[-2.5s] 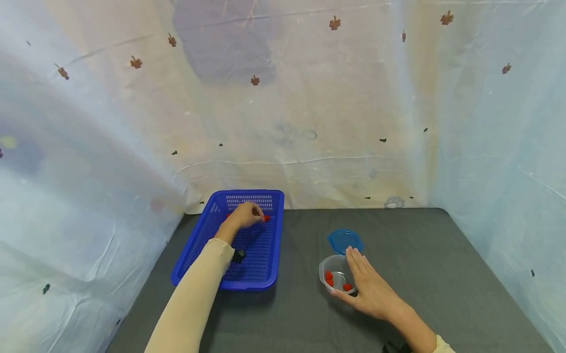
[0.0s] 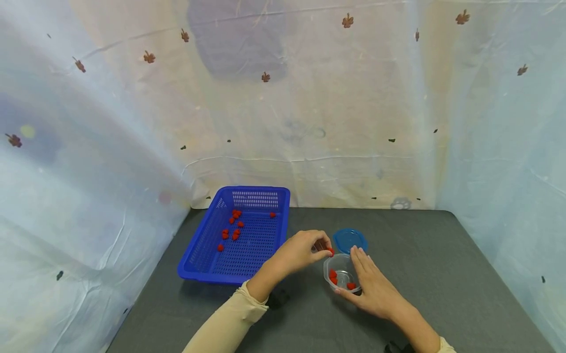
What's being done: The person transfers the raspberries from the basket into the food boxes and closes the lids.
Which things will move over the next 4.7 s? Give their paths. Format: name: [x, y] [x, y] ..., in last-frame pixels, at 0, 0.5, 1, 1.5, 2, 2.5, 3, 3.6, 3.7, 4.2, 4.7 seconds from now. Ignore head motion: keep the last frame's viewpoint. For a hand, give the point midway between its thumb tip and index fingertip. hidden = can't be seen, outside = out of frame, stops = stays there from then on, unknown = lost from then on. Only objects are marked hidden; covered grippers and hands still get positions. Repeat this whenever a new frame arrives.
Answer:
red raspberry: [332, 251] [338, 264] hidden hidden hidden hidden hidden hidden hidden hidden hidden
left hand: [328, 254] [335, 267] [336, 269] [324, 255] [301, 235] [273, 218] [264, 214] [268, 210] [267, 210] [270, 213] [270, 216]

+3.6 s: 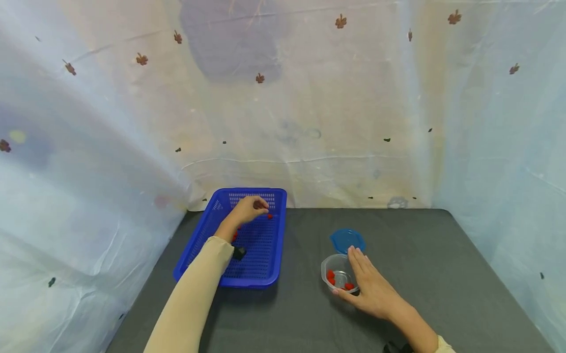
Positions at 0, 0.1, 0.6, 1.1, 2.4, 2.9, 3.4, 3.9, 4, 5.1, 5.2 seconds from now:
red raspberry: [270, 217] [270, 217] [270, 217] [270, 217] [267, 218] [265, 211] [266, 208] [275, 213] [279, 214] [320, 248] [325, 252]
left hand: [264, 211] [264, 211] [267, 215] [266, 217] [262, 221] [261, 216] [263, 212] [273, 217] [277, 219] [320, 252] [323, 256]

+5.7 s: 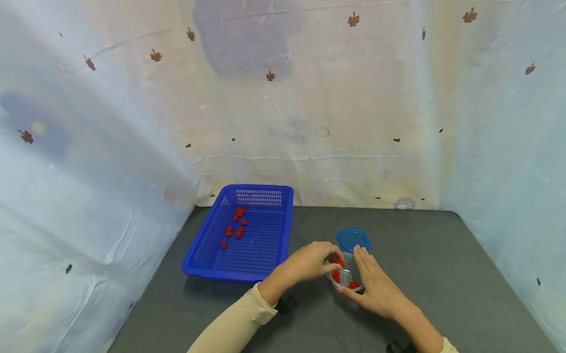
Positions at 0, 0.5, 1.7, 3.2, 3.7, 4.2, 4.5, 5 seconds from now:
left hand: [339, 267] [334, 263] [255, 228] [221, 237] [221, 241] [220, 247] stops

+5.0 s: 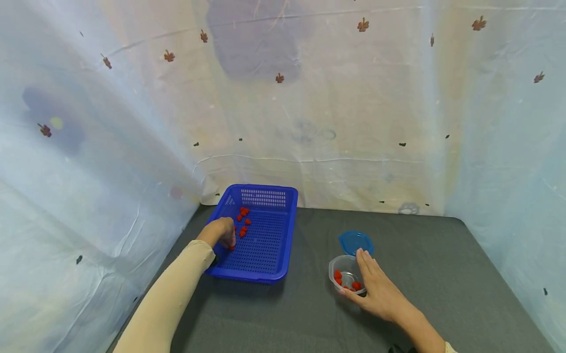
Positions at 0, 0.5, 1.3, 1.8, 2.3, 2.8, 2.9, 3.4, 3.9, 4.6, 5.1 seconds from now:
red raspberry: [232, 247] [238, 242] [260, 228] [280, 230] [298, 235] [322, 252] [326, 255] [338, 263] hidden hidden hidden
left hand: [226, 245] [235, 240] [257, 228] [276, 228] [295, 234] [319, 251] [324, 254] [336, 263] [327, 253] [289, 224] [264, 214]

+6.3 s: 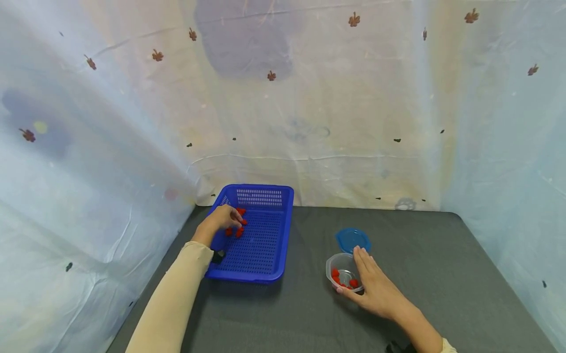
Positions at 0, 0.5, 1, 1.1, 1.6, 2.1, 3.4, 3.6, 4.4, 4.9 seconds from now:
red raspberry: [239, 234] [239, 234] [239, 234] [239, 234] [239, 234] [239, 234] [264, 222] [270, 223] [302, 235] [320, 248]
left hand: [237, 226] [233, 233] [235, 235] [235, 235] [235, 236] [234, 236] [259, 224] [264, 225] [298, 238] [317, 250]

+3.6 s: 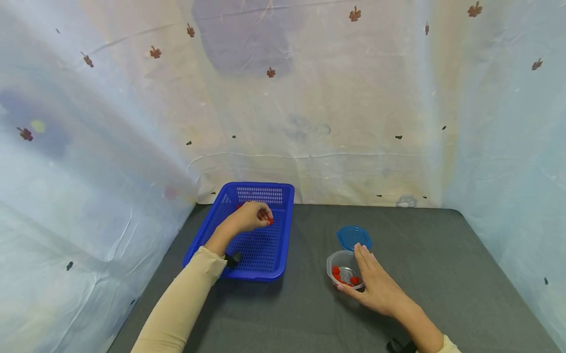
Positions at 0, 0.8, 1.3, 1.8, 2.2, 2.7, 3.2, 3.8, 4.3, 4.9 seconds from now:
red raspberry: [271, 222] [303, 233] [321, 246] [335, 257] [343, 259] [355, 274] stops
left hand: [265, 223] [299, 236] [317, 249] [332, 259] [338, 261] [331, 253] [310, 234] [278, 216] [254, 214] [240, 219]

